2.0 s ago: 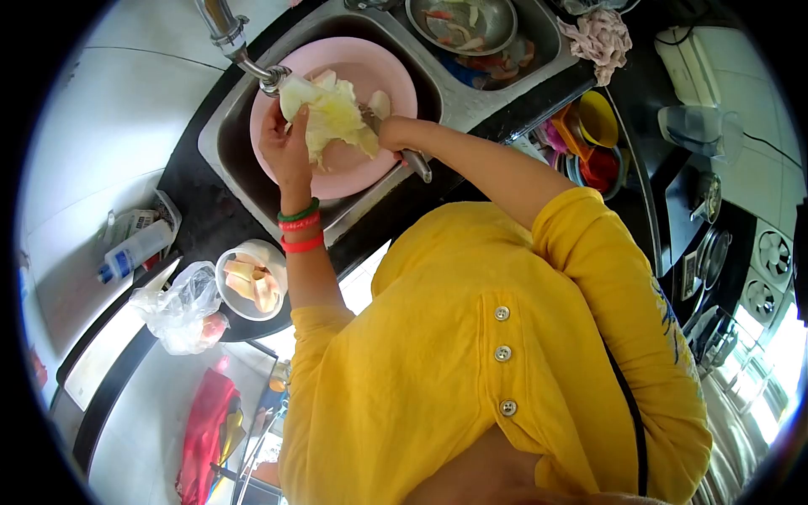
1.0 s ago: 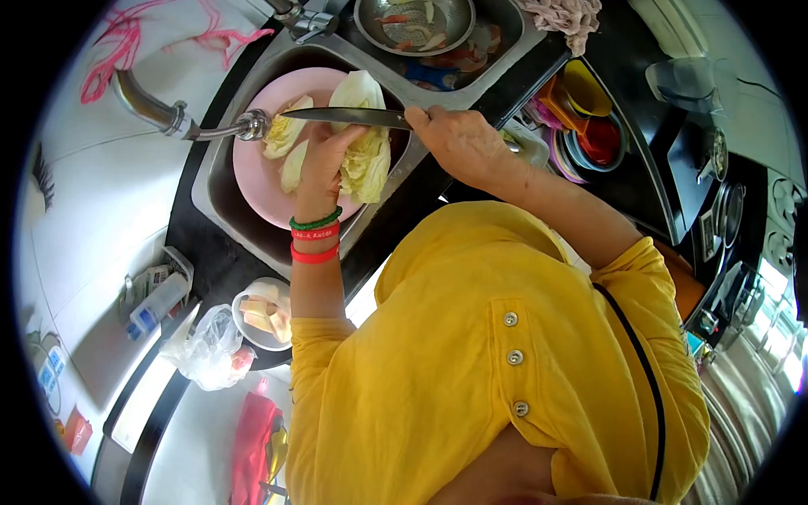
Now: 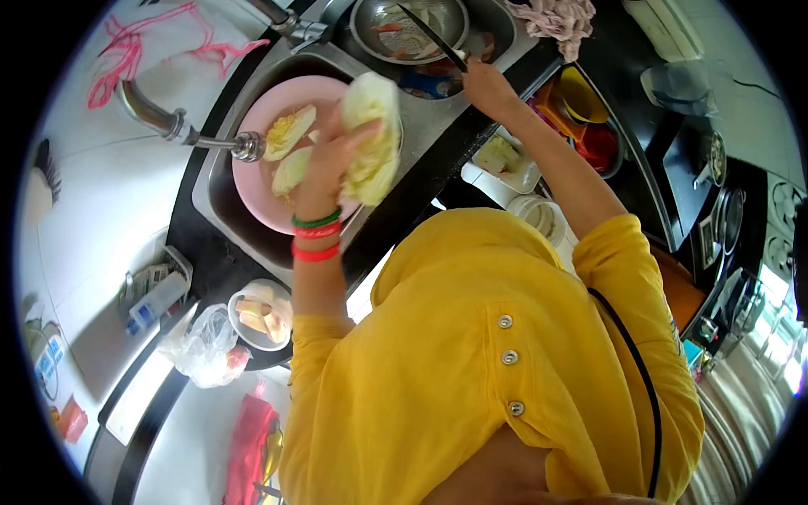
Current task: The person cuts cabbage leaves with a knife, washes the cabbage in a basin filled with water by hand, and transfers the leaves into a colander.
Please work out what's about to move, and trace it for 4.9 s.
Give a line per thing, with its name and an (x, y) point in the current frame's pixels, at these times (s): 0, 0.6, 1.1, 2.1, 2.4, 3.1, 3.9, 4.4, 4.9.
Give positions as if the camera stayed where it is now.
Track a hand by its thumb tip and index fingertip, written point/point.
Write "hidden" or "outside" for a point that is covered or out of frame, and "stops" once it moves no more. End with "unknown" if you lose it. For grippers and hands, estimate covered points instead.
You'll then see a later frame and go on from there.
steel kitchen knife: (439, 43) (457, 52) (423, 61) (437, 71) (450, 51) (393, 115) (293, 195) (242, 258) (211, 270)
large napa cabbage wedge: (371, 139) (302, 169) (307, 169) (317, 171) stops
small pale napa cabbage wedge: (292, 172) (299, 153) (306, 138) (427, 125) (323, 177) hidden hidden hidden hidden
left hand: (380, 125)/(374, 101) (336, 145)/(326, 141) (313, 122)/(313, 120) (442, 104)/(443, 107) (345, 132)/(322, 104) (340, 161)/(312, 133) (302, 251)/(291, 248) (253, 325)/(262, 325) (230, 305)/(240, 309)
right hand: (464, 78)/(471, 69) (455, 69)/(462, 40) (449, 91)/(454, 85) (467, 96)/(470, 85) (469, 88)/(472, 67) (404, 137)/(404, 118) (339, 211)/(311, 194) (285, 268)/(280, 264) (247, 287)/(242, 278)

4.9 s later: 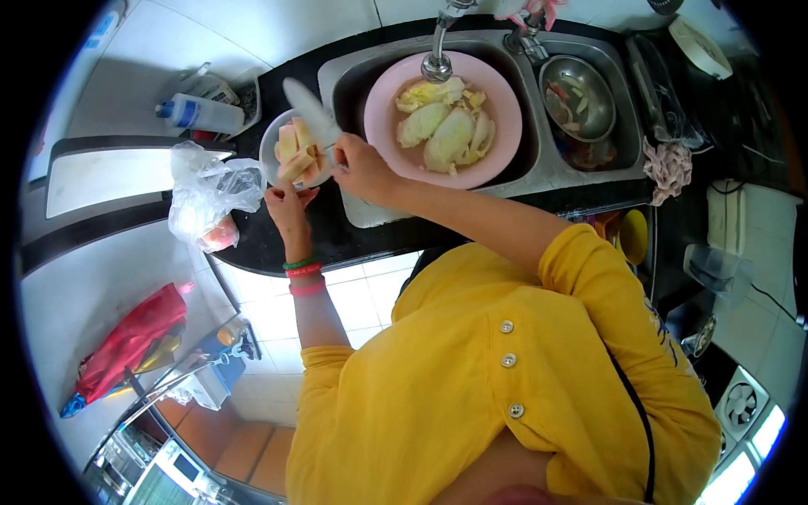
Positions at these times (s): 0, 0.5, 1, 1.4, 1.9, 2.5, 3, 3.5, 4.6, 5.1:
steel kitchen knife: (319, 125) (280, 148) (277, 182) (379, 149) (404, 104) (403, 112) (401, 123) (388, 136) (287, 121) (289, 134)
large napa cabbage wedge: (449, 138) (449, 138) (451, 145) (432, 156) (449, 129) stops
left hand: (285, 176)/(286, 188) (266, 173)/(266, 180) (309, 187)/(310, 199) (412, 172)/(408, 178) (427, 155)/(423, 155) (411, 153)/(417, 151) (403, 161)/(390, 152) (384, 163)/(399, 166) (321, 147)/(290, 146) (492, 170)/(490, 155)
right hand: (334, 170)/(341, 157) (310, 196)/(301, 176) (446, 134)/(447, 128) (436, 134)/(440, 120) (431, 146)/(417, 114) (433, 154)/(419, 124) (449, 158)/(432, 132) (443, 156)/(425, 128) (589, 144)/(588, 145) (598, 127)/(596, 131)

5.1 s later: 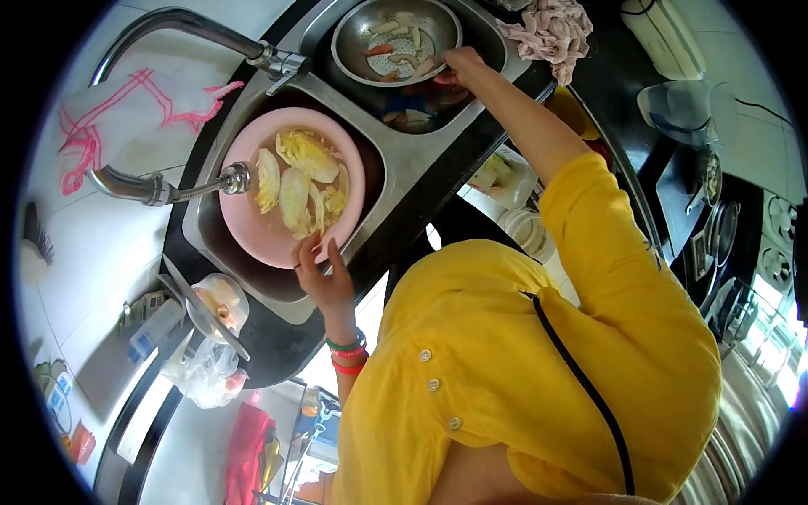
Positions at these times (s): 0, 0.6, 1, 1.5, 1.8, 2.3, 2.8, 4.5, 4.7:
steel colander: (396, 40) (364, 159) (355, 208) (404, 183) (411, 180) (411, 180) (411, 180) (389, 183) (385, 190)
blue vegetable peeler: (409, 105) (407, 103) (405, 102) (418, 35) (403, 43) (361, 105) (255, 220) hidden hidden
bunch of peels and cabbage trimmings: (398, 48) (372, 162) (368, 212) (408, 186) (414, 187) (414, 187) (414, 187) (389, 198) (387, 208)
left hand: (327, 243)/(313, 235) (347, 247)/(348, 223) (347, 278)/(334, 262) (373, 232)/(371, 218) (354, 206)/(291, 194) (373, 134)/(334, 98) (275, 228)/(244, 207) unknown
right hand: (434, 55)/(437, 59) (429, 71)/(437, 92) (420, 91)/(427, 88) (433, 30)/(442, 34) (430, 16)/(432, 28) (381, 75)/(380, 79) (441, 78)/(435, 84) (419, 115)/(415, 94) (419, 119)/(415, 94)

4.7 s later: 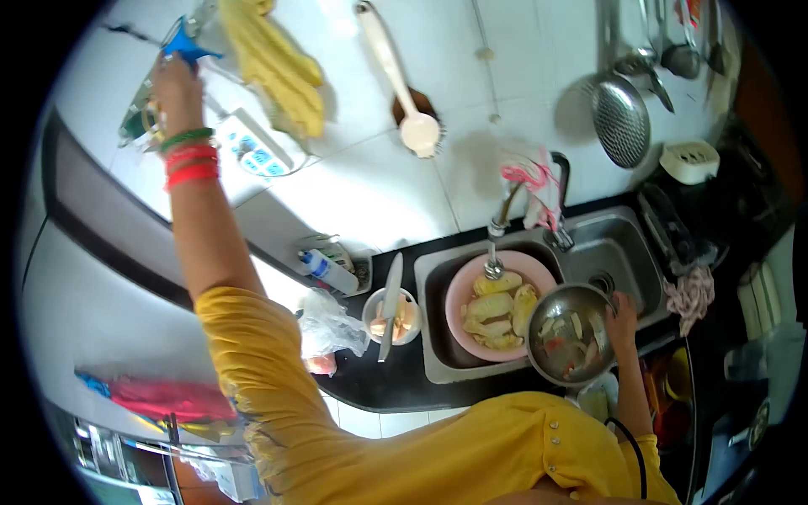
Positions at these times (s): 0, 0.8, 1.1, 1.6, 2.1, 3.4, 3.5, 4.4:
steel colander: (573, 333) (574, 331) (588, 292) (643, 283) (685, 368) (502, 346) (491, 349) (469, 349)
bunch of peels and cabbage trimmings: (569, 342) (564, 340) (592, 318) (621, 307) hidden hidden hidden hidden
pile of red fruit peels: (633, 303) (633, 303) (633, 303) (633, 303) (633, 303) (599, 311) (592, 306) (579, 303)
curved red peel strip: hidden hidden hidden hidden hidden (532, 375) (530, 374) (511, 379)
left hand: (185, 61)/(175, 51) (546, 330)/(552, 341) (560, 293)/(561, 306) (621, 287)/(611, 280) (653, 357)/(668, 337) (500, 386)/(496, 364) (503, 373)/(489, 366) (483, 381)/(478, 374)
right hand: (609, 307)/(615, 293) (554, 322)/(556, 309) (587, 317)/(582, 306) (618, 313)/(626, 306) (651, 374)/(656, 367) (615, 293)/(627, 287) (603, 294)/(613, 291) (575, 305)/(583, 297)

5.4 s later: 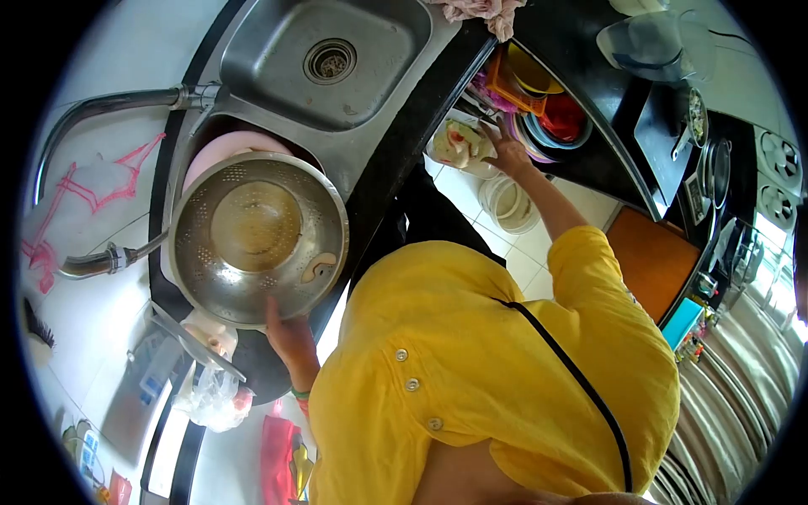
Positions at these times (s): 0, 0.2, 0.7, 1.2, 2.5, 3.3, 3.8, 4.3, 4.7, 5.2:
steel colander: (259, 240) (260, 241) (258, 274) (261, 280) (313, 56) stops
large napa cabbage wedge: (245, 207) (245, 207) (245, 207) (245, 207) (245, 207) (245, 207) (253, 229) (241, 269) (242, 257) (242, 257)
yellow napa cabbage heart: (271, 179) (271, 179) (271, 179) (271, 179) (271, 179) (271, 179) (271, 179) (271, 179) (271, 179) (232, 192)
curved red peel strip: (319, 264) (321, 262) (317, 278) (320, 280) (340, 70) (322, 68) (338, 65) hidden hidden hidden
left hand: (280, 300)/(270, 290) (287, 298)/(276, 289) (292, 320)/(287, 312) (298, 322)/(294, 315) (319, 78)/(322, 72) (240, 193)/(226, 177) (263, 212)/(237, 207) (265, 205)/(239, 215) (253, 203)/(237, 210) (234, 218)/(233, 213)
right hand: (486, 157)/(483, 123) (462, 111)/(459, 92) (363, 82)/(364, 80) (342, 113)/(333, 116) (445, 137)/(442, 132) (351, 83)/(345, 73) (337, 69)/(337, 69) (486, 130)/(484, 115) (261, 208)/(239, 187) (237, 213)/(225, 199)

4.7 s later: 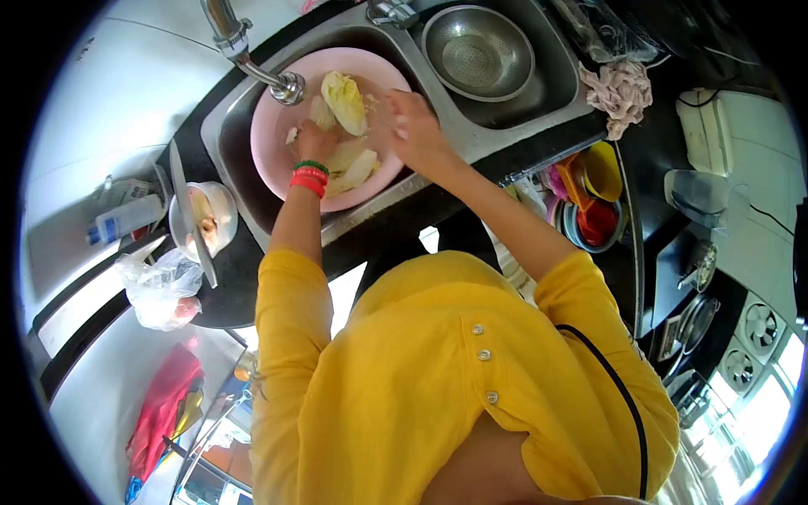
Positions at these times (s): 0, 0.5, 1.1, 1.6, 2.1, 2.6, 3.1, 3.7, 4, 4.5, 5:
large napa cabbage wedge: (352, 170) (352, 170) (352, 170) (352, 170) (352, 170) (352, 170) (352, 170) (352, 170) (352, 170) (329, 116) (332, 132)
yellow napa cabbage heart: (345, 104) (335, 104) (317, 129) (325, 139) (324, 145) (312, 132) (320, 125) (303, 116) hidden hidden hidden
left hand: (335, 128)/(314, 124) (319, 125)/(315, 122) (303, 131)/(293, 113) (324, 140)/(315, 123) (322, 146)/(320, 139) (309, 141)/(308, 134) (320, 143)/(311, 129) (332, 126)/(337, 110) (322, 126)/(320, 111) (327, 109)/(325, 107) (318, 132)/(317, 124)
right hand: (385, 128)/(385, 95) (324, 123)/(322, 104) (324, 116)/(319, 112) (318, 126)/(312, 117) (317, 139)/(307, 128) (325, 129)/(318, 115) (349, 116)/(356, 101) (350, 105)/(347, 87) (353, 103)/(353, 84) (325, 144)/(318, 122) (332, 123)/(328, 114)

